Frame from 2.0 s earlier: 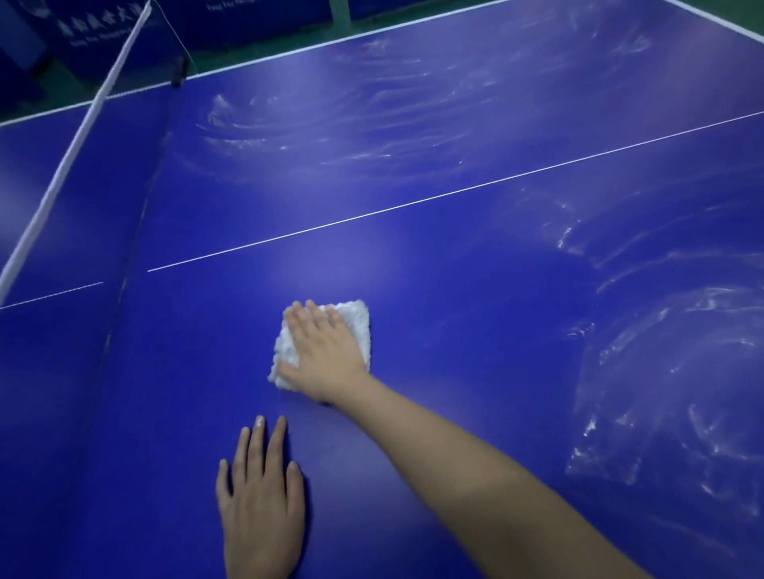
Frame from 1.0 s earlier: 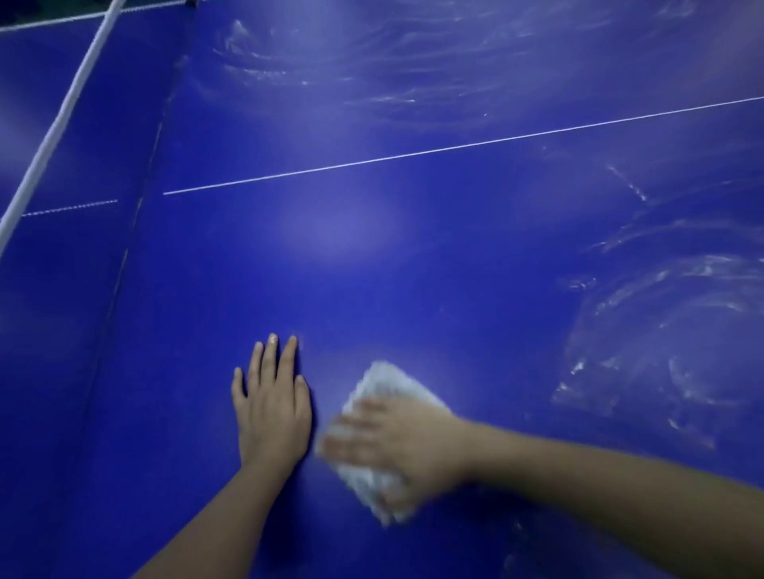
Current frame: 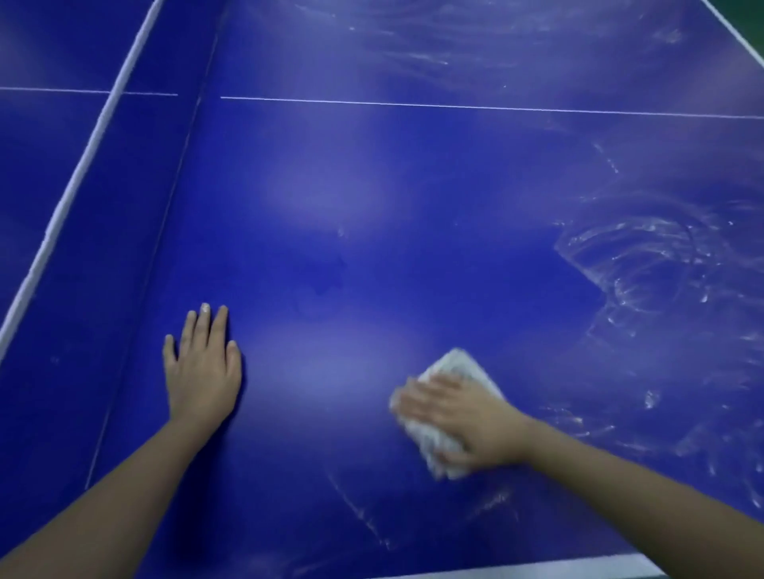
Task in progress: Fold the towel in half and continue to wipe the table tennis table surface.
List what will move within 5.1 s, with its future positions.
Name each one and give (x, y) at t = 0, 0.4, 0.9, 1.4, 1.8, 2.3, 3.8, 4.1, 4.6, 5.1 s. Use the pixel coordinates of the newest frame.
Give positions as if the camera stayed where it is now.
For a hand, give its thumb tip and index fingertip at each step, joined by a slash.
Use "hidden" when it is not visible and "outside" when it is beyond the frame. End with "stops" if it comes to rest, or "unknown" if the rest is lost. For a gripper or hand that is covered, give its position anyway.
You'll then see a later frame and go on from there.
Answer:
small white towel: (449, 412) (421, 229) (332, 434) (368, 270) (301, 352) (510, 484) (288, 521) (167, 558) (520, 515) (479, 504)
left hand: (228, 342)/(217, 311) (231, 339)/(219, 313) (229, 342)/(220, 313) (232, 341)/(218, 309) (231, 342)/(219, 309) (228, 342)/(216, 309) (204, 337)/(215, 306) (180, 342)/(203, 332) (261, 405)/(272, 381) (363, 408)/(345, 364)
right hand: (426, 438)/(400, 399) (388, 220)/(406, 192) (323, 480)/(278, 437) (336, 273)/(335, 243) (271, 378)/(255, 335) (467, 476)/(482, 425) (236, 542)/(237, 468) outside/(99, 554) (486, 498)/(488, 440) (451, 518)/(429, 455)

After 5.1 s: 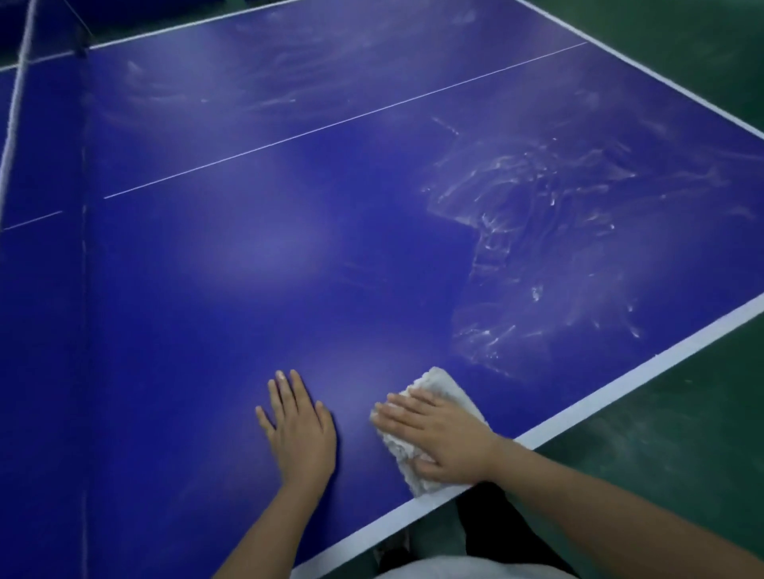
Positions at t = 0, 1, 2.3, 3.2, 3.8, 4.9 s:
small white towel: (431, 430) (383, 188) (446, 239) (399, 115) (443, 145) (527, 214)
left hand: (314, 399)/(285, 370) (347, 312)/(320, 298) (342, 290)/(310, 284) (387, 245)/(360, 248) (387, 241)/(356, 233) (419, 282)/(401, 266)
right hand: (413, 451)/(378, 411) (361, 194)/(354, 176) (438, 258)/(407, 244) (378, 116)/(373, 101) (425, 151)/(414, 152) (501, 213)/(498, 189)

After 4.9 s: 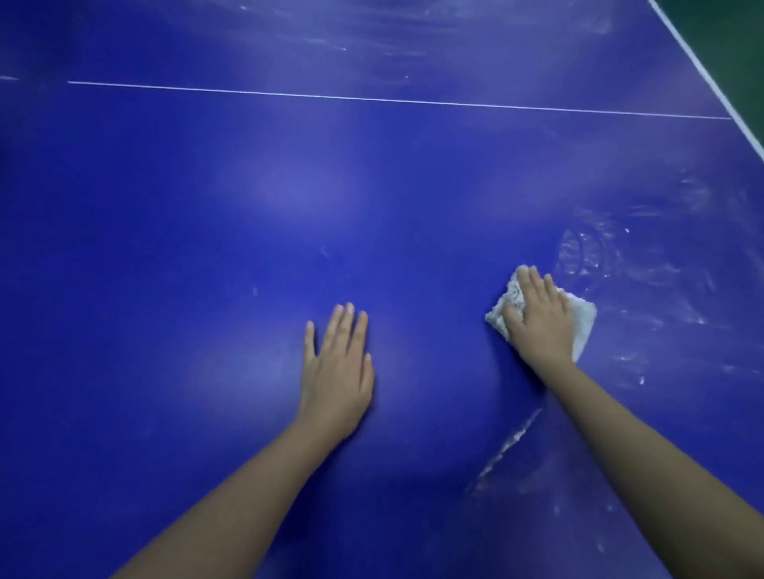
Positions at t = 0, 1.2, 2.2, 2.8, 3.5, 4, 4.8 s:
small white towel: (542, 316) (453, 550) (573, 329) (554, 337) (487, 163) (659, 161) (719, 241)
left hand: (363, 353)/(356, 318) (308, 454)/(306, 408) (442, 393)/(416, 363) (478, 256)/(463, 228) (487, 256)/(459, 236) (493, 250)/(462, 229) (475, 254)/(462, 227)
right hand: (511, 301)/(522, 269) (407, 542)/(413, 474) (550, 335)/(531, 311) (541, 360)/(509, 323) (466, 164)/(461, 136) (637, 148)/(639, 133) (690, 229)/(694, 205)

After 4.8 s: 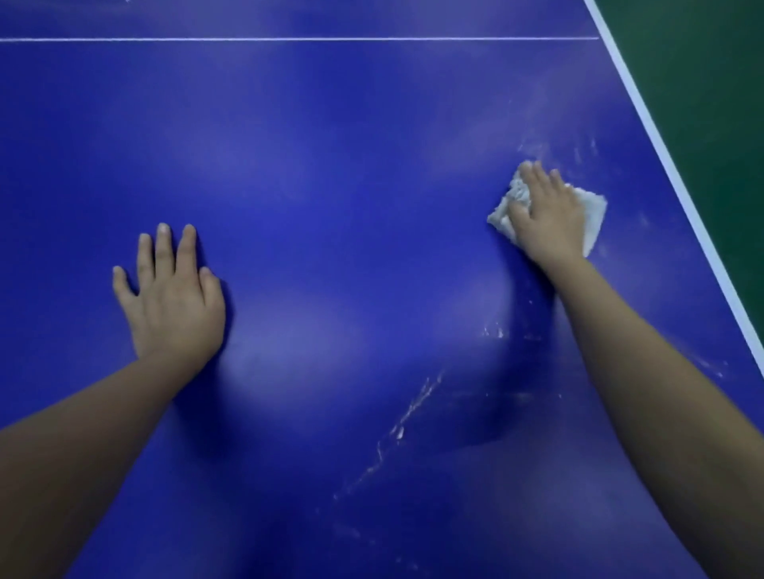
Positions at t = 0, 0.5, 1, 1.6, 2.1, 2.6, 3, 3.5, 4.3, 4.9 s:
small white towel: (549, 215) (381, 517) outside (446, 574) (601, 367) (568, 248) (501, 168) (568, 92) (629, 251) (595, 224)
left hand: (198, 271)/(182, 231) (212, 286)/(196, 245) (233, 411)/(234, 358) (233, 418)/(233, 362) (299, 358)/(292, 322) (426, 234)/(407, 197) (438, 229)/(405, 200) (433, 230)/(402, 205) (429, 233)/(404, 202) (420, 239)/(411, 201)
right hand: (513, 201)/(524, 166) (347, 544)/(318, 479) outside (415, 540)/(443, 483) (566, 351)/(572, 304) (541, 259)/(516, 222) (473, 164)/(473, 123) (551, 64)/(576, 54) (597, 261)/(575, 220) (571, 215)/(571, 179)

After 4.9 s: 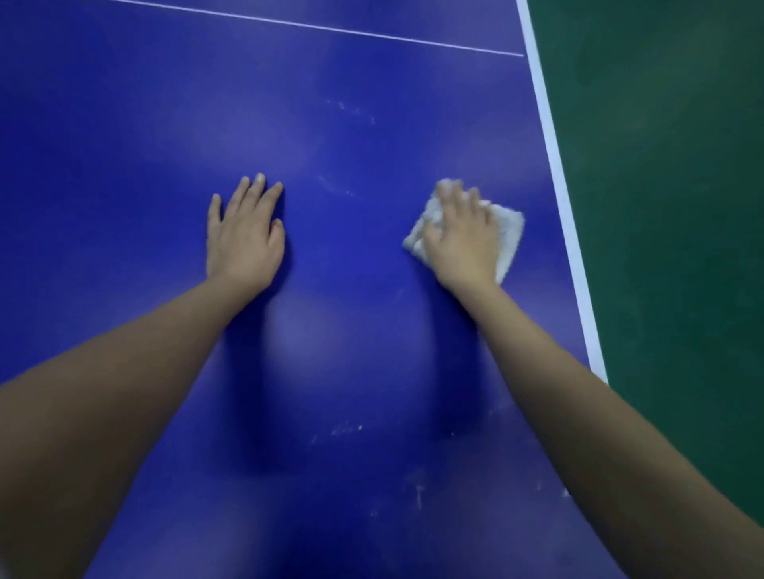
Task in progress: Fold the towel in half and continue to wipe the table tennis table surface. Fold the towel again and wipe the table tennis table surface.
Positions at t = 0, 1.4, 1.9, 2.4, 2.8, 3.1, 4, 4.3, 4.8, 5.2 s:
small white towel: (466, 234) outside outside outside outside outside outside outside outside outside
left hand: (272, 219)/(272, 180) outside outside outside outside outside outside outside outside outside
right hand: (438, 220)/(449, 185) outside outside outside outside outside outside outside outside outside

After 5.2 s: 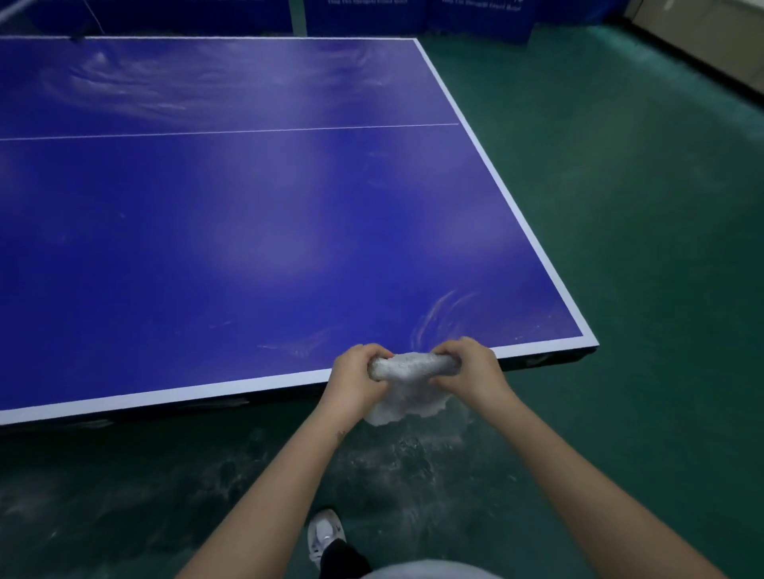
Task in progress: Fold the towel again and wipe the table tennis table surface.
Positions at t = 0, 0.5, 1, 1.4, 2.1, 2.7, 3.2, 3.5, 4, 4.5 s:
small white towel: (412, 383) (422, 347) (441, 319) (532, 313) (494, 263) (442, 205) (407, 189) (399, 155) (385, 131) (366, 152)
left hand: (385, 377)/(393, 358) (396, 327)/(393, 328) (361, 295)/(363, 281) (356, 284)/(354, 269) (359, 262)/(353, 247) (317, 215)/(302, 202) (319, 214)/(301, 209) stops
right hand: (431, 377)/(428, 355) (434, 306)/(446, 313) (407, 307)/(437, 285) (506, 302)/(515, 284) (469, 251)/(478, 235) (420, 201)/(437, 178) (384, 194)/(382, 172) (380, 151)/(385, 136) (363, 124)/(375, 116) (345, 149)/(344, 134)

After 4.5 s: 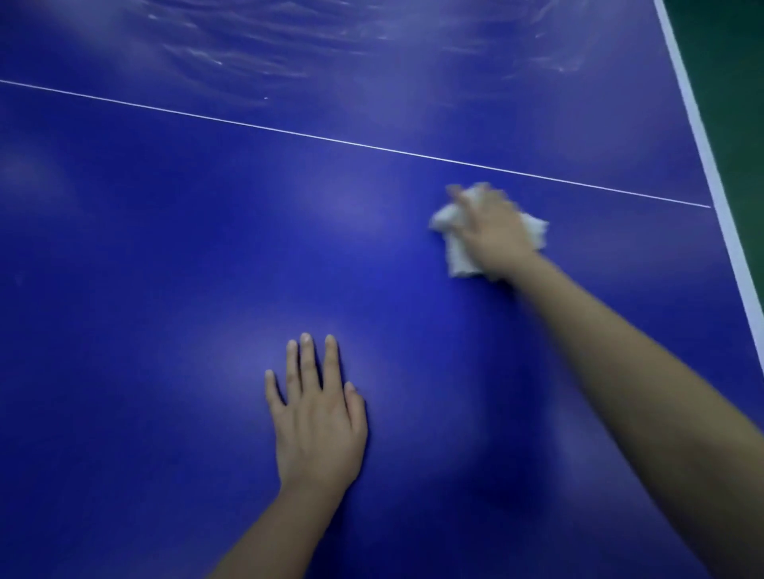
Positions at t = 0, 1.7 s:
small white towel: (486, 233) outside
left hand: (345, 386)/(324, 352) outside
right hand: (447, 219)/(456, 184) outside

